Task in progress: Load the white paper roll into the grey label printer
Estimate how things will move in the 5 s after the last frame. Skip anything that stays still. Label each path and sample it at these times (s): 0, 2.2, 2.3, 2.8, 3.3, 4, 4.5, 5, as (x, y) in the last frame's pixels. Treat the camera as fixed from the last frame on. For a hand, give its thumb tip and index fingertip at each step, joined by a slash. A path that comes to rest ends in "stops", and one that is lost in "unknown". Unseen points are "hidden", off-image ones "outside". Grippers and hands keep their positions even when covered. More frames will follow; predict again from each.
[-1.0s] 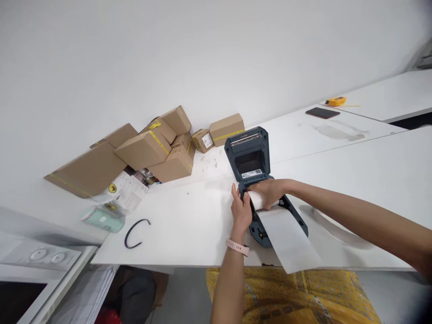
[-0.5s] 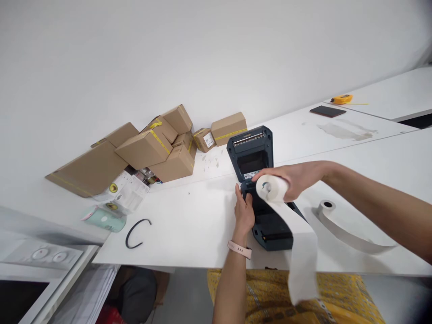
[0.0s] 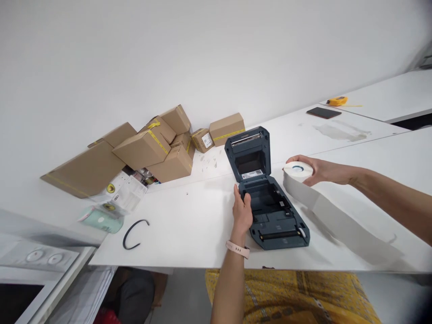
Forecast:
left hand: (247, 192)/(235, 185) (247, 193)/(240, 185) (247, 193)/(240, 185) (253, 194)/(242, 185) (260, 220)/(267, 206) (283, 254)/(294, 257) (284, 260)/(295, 263) (282, 264)/(295, 264)

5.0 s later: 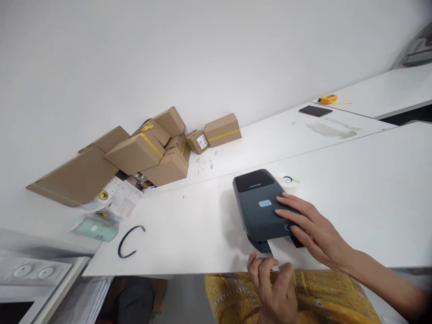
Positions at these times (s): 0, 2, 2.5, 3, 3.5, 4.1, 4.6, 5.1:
grey label printer: (262, 207) (270, 214) (269, 214) (263, 211) (267, 205) (263, 196) (257, 192) (257, 192)
left hand: (279, 268)/(292, 267) (279, 255)/(300, 279) (290, 259)/(301, 286) (242, 255)/(252, 253) (254, 242)/(243, 222) (250, 192)/(236, 182) (249, 193)/(229, 187) (241, 195)/(228, 187)
right hand: (293, 227)/(278, 213) (310, 235)/(298, 208) (299, 242)/(289, 219) (275, 232)/(268, 218) (301, 235)/(298, 208) (261, 145)/(252, 138) (252, 188)/(255, 193) (256, 201)/(255, 205)

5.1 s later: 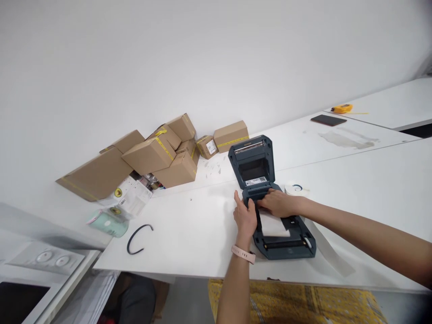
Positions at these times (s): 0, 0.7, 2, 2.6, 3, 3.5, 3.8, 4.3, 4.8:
grey label printer: (266, 198) (268, 200) (269, 201) (264, 195) (264, 195) (264, 195) (265, 197) (271, 212) (275, 218)
large white paper roll: (296, 191) (296, 191) (303, 184) (270, 210) (270, 209) (268, 207) (268, 207) hidden hidden
small white paper roll: (269, 212) (333, 207) (328, 216) stops
left hand: (249, 200)/(237, 191) (249, 199)/(237, 191) (249, 200)/(245, 195) (248, 199)/(242, 194) (250, 198)/(247, 192) (252, 256)/(248, 251) (278, 259)/(288, 273) (288, 266)/(304, 287) (283, 268)/(299, 298)
right hand: (265, 207)/(263, 211) (325, 215)/(315, 205) (310, 197)/(286, 178) (269, 224)/(256, 207) (264, 220)/(252, 203) (262, 142)/(256, 140) (249, 132)/(246, 142) (296, 235)/(280, 219) (300, 248)/(285, 238)

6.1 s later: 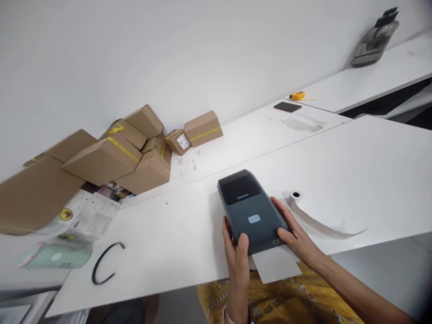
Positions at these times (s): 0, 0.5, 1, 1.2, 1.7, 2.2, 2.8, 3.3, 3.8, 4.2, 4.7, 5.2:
grey label printer: (250, 212) (251, 214) (254, 215) (249, 216) (249, 213) (252, 214) (244, 200) (240, 195) (239, 188) (239, 189) (240, 190) (241, 192)
large white paper roll: (244, 203) (244, 203) (244, 203) (244, 203) (244, 203) (244, 203) (244, 203) (244, 203) (242, 205) (243, 203) (243, 206) (271, 176)
left hand: (241, 236)/(226, 221) (269, 255)/(284, 272) (277, 268)/(281, 272) (252, 277)/(264, 280) (239, 248)/(224, 230) (238, 252)/(227, 229) (216, 202)/(210, 191) (230, 210)/(224, 199) (228, 204)/(219, 196) stops
right hand: (280, 227)/(273, 201) (298, 227)/(281, 210) (287, 232)/(278, 214) (269, 239)/(255, 227) (259, 242)/(250, 226) (287, 228)/(273, 202) (237, 151)/(230, 146) (221, 127)/(223, 125) (243, 209)/(231, 196) (244, 215)/(230, 197) (246, 216)/(225, 194) (267, 198)/(239, 167)

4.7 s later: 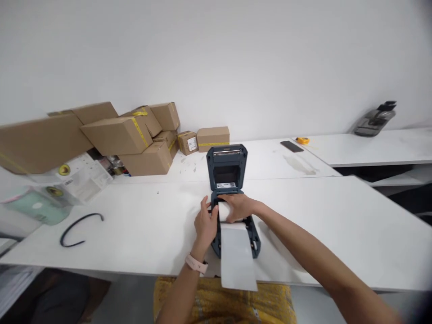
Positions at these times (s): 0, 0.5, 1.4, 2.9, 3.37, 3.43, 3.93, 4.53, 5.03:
large white paper roll: (229, 212) (261, 188) (259, 198) stops
small white paper roll: (277, 221) (277, 221) (277, 221) (230, 210) (235, 213) (233, 213) (232, 214) stops
right hand: (229, 221)/(217, 197) (253, 205)/(238, 175) (265, 205)/(260, 188) (229, 214)/(226, 209) (225, 211)/(224, 205) (225, 210)/(224, 204) (224, 212)/(224, 207) (232, 214)/(226, 212) (232, 183)/(228, 184)

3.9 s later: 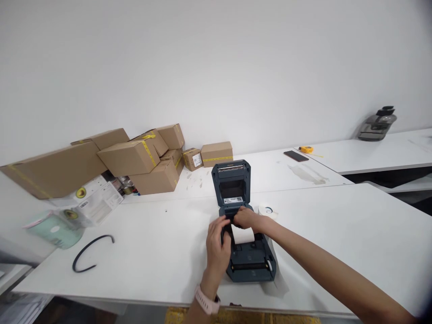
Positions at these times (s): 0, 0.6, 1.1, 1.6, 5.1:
grey label printer: (240, 220) (240, 220) (240, 220) (240, 218) (243, 240)
left hand: (226, 233)/(230, 222) (252, 268)/(258, 275) (254, 282)/(261, 287) (252, 285)/(260, 287) unknown
right hand: (233, 229)/(232, 224) (242, 232)/(235, 230) (238, 199)/(235, 200) (251, 165)/(240, 165) (251, 256)/(246, 244)

